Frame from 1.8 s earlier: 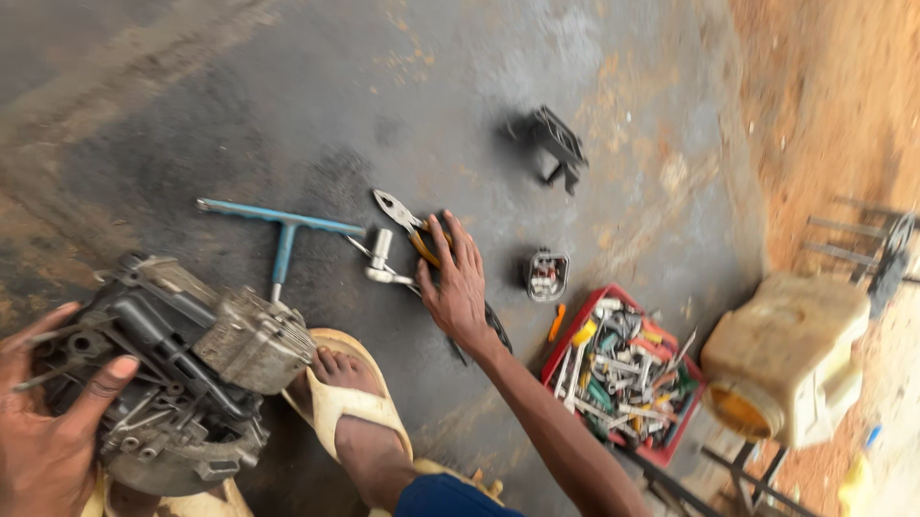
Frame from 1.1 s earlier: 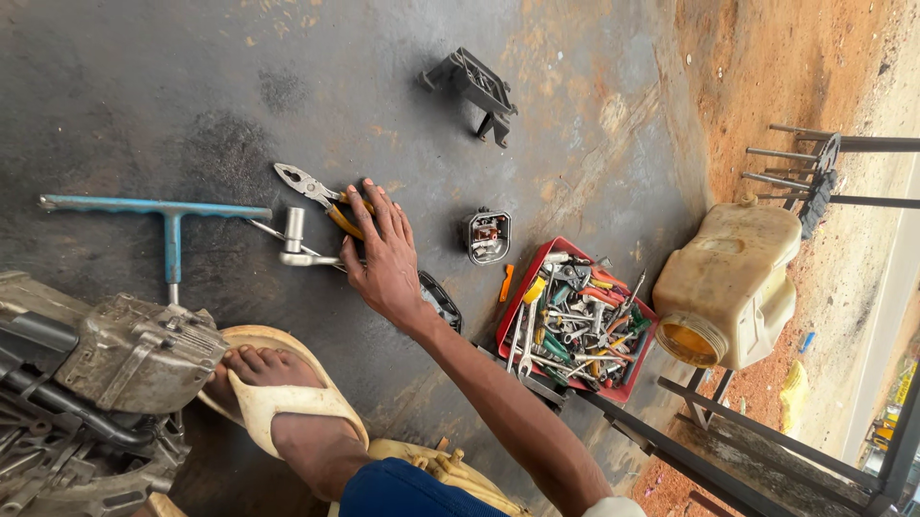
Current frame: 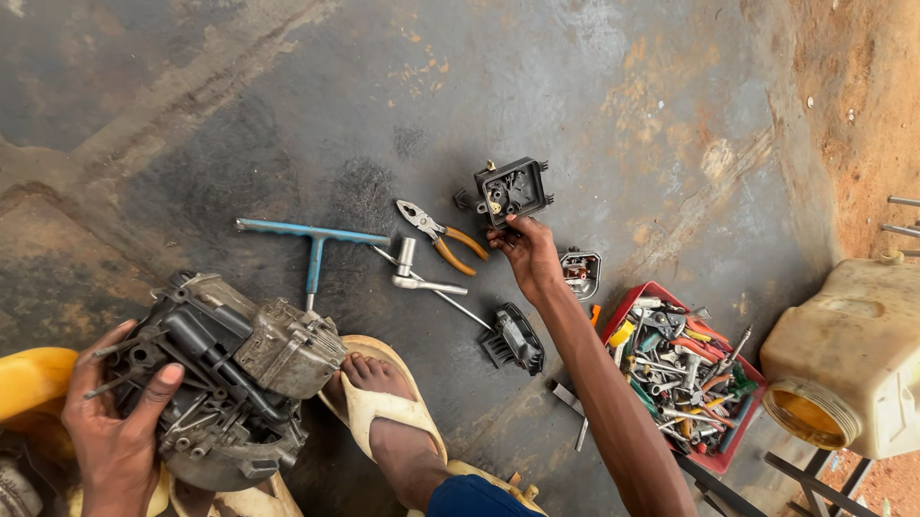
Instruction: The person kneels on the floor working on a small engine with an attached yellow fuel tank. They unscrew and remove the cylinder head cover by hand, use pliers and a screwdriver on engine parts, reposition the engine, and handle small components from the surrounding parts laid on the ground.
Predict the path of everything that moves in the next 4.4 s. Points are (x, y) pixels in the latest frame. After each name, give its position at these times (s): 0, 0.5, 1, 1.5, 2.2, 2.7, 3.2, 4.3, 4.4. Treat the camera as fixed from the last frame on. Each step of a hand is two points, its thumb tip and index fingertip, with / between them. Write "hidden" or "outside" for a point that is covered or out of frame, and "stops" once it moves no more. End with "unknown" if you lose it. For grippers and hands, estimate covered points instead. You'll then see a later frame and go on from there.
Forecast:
small dark screw: hidden hidden hidden hidden hidden (434, 252) (230, 295) (185, 280) (187, 279)
left hand: (177, 367)/(134, 330) (177, 371)/(135, 335) (178, 370)/(135, 336) (180, 368)/(138, 334) (183, 366)/(139, 327) (194, 357)/(146, 318) (199, 348)/(151, 307) (196, 346)/(141, 305) (196, 346)/(142, 304)
right hand: (509, 209)/(502, 214) (503, 223)/(507, 232) (511, 229)/(527, 216) (508, 209)/(526, 188) (522, 216)/(531, 205) (442, 259)/(441, 241) (247, 294)/(225, 276) (183, 282)/(202, 265) (197, 279)/(225, 260)

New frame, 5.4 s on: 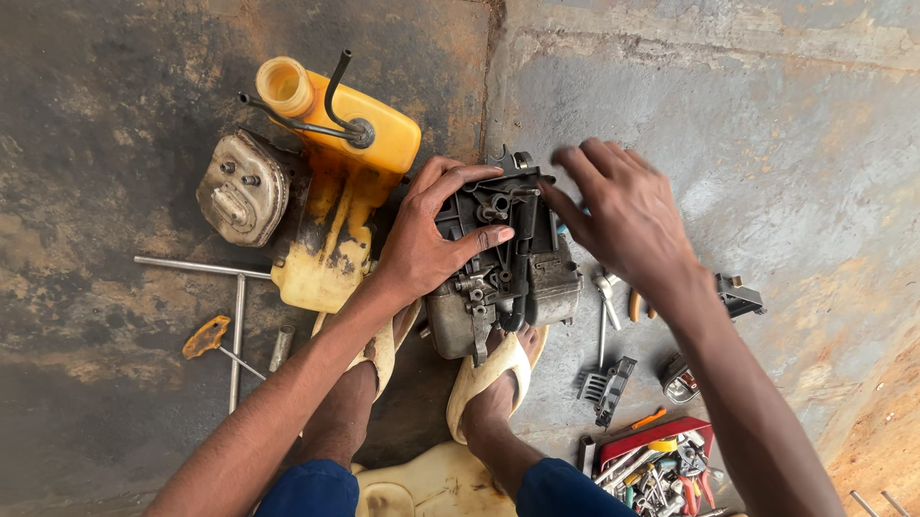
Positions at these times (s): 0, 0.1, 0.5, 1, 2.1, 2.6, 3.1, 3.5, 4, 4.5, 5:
small grey and black engine: (499, 258) (499, 257) (498, 258) (498, 258) (499, 259) (502, 259) (496, 254) (494, 253) (486, 233) (514, 277) (511, 279)
orange T-handle screwdriver: (210, 339) (210, 339) (210, 339) (210, 339) (210, 339) (210, 339) (210, 339) (210, 339) (486, 296) (635, 162) (605, 161)
left hand: (510, 236)/(497, 171) (509, 236)/(498, 171) (509, 237)/(498, 171) (510, 236)/(499, 171) (509, 236)/(498, 173) (508, 236)/(499, 172) (252, 311)/(240, 300) (261, 356)/(247, 374) (424, 346)/(458, 310) (585, 181)/(602, 174) (569, 175)/(583, 167)
right hand: (547, 186)/(564, 179) (567, 196)/(552, 177) (589, 190)/(556, 177) (549, 184)/(570, 195) (536, 187)/(555, 179) (551, 196)/(560, 188) (554, 184)/(559, 181) (545, 164)/(564, 188) (589, 306)/(582, 227) (643, 176)/(635, 126) (637, 184)/(611, 140)

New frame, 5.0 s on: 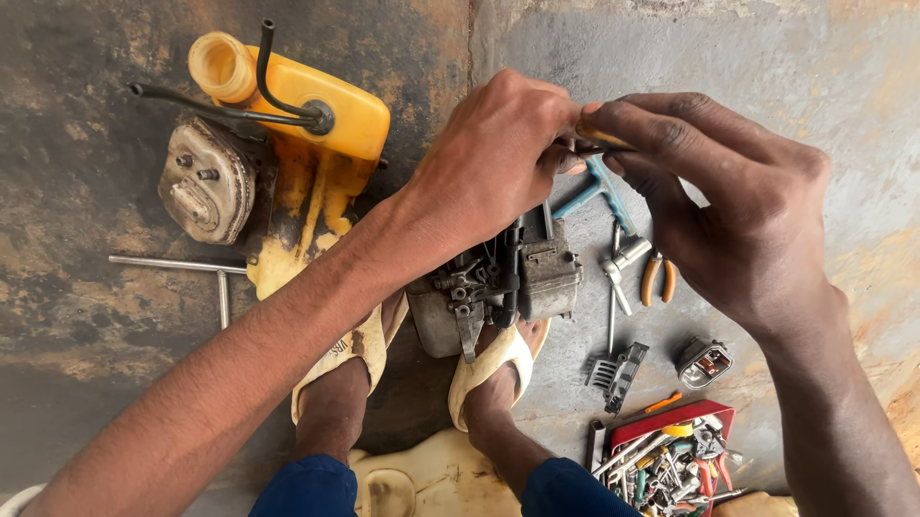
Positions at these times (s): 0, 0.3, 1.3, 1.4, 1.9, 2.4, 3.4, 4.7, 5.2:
small grey and black engine: (493, 277) (493, 281) (518, 243) (522, 238) (504, 210) (509, 216) (498, 231) hidden (432, 268)
orange T-handle screwdriver: (601, 138) (596, 143) (579, 164) (551, 150) (526, 124) hidden hidden hidden (545, 152)
left hand: (564, 153)/(580, 143) (548, 158)/(567, 138) (515, 162)/(523, 143) (511, 160)/(516, 143) (498, 154)/(496, 129) (511, 153)/(488, 138) (488, 162)/(461, 144) unknown
right hand: (636, 167)/(600, 115) (599, 164)/(561, 121) (557, 188)/(568, 123) (535, 171)/(559, 98) (550, 171)/(502, 141) (559, 146)/(513, 124) (497, 173)/(521, 158) unknown

